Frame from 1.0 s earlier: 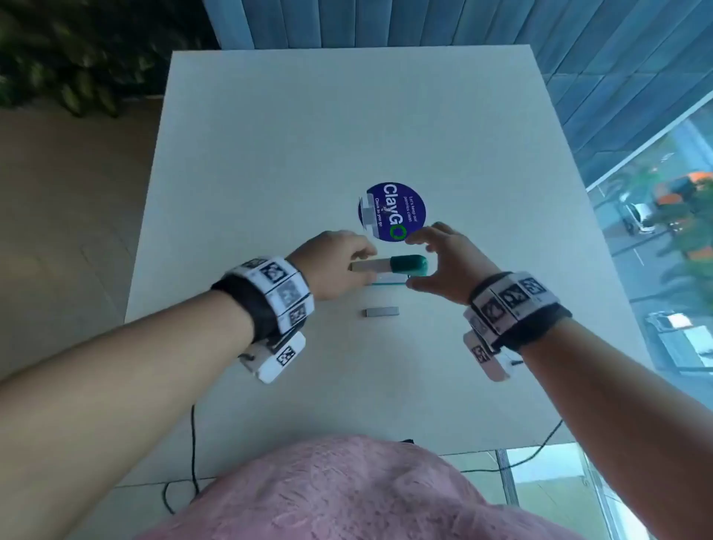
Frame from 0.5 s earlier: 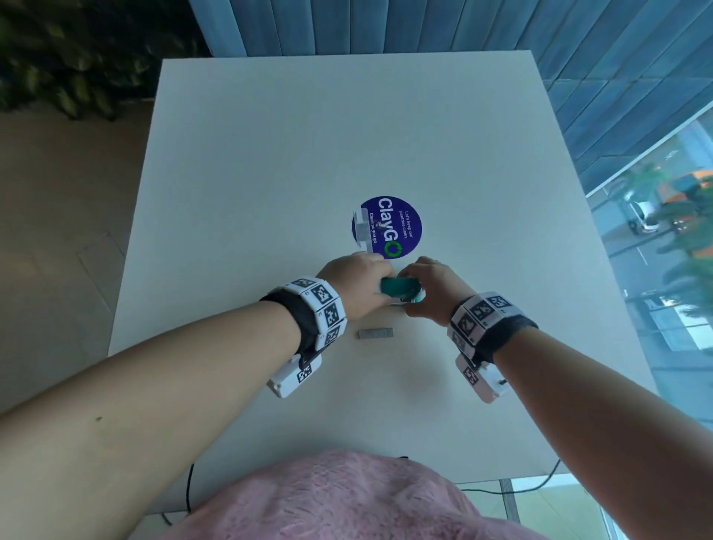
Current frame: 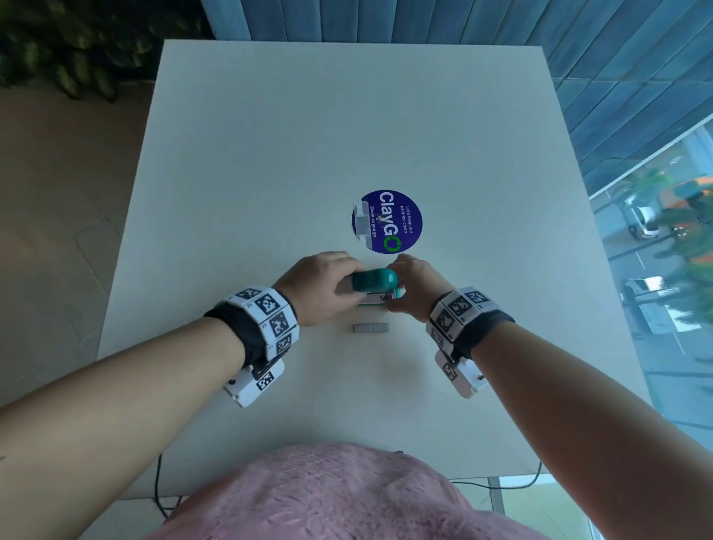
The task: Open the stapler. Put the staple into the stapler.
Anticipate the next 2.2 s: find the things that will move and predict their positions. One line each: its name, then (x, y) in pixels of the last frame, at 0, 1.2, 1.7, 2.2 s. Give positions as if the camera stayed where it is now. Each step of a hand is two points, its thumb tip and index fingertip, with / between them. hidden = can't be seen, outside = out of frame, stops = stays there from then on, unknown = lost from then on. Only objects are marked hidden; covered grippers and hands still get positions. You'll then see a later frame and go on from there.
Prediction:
green and grey stapler: (373, 286) (329, 292) stops
left hand: (363, 296)/(365, 279) (273, 305)/(273, 292) stops
right hand: (387, 305)/(382, 289) (359, 353)/(352, 330) (368, 290)/(365, 294) (364, 292)/(359, 294)

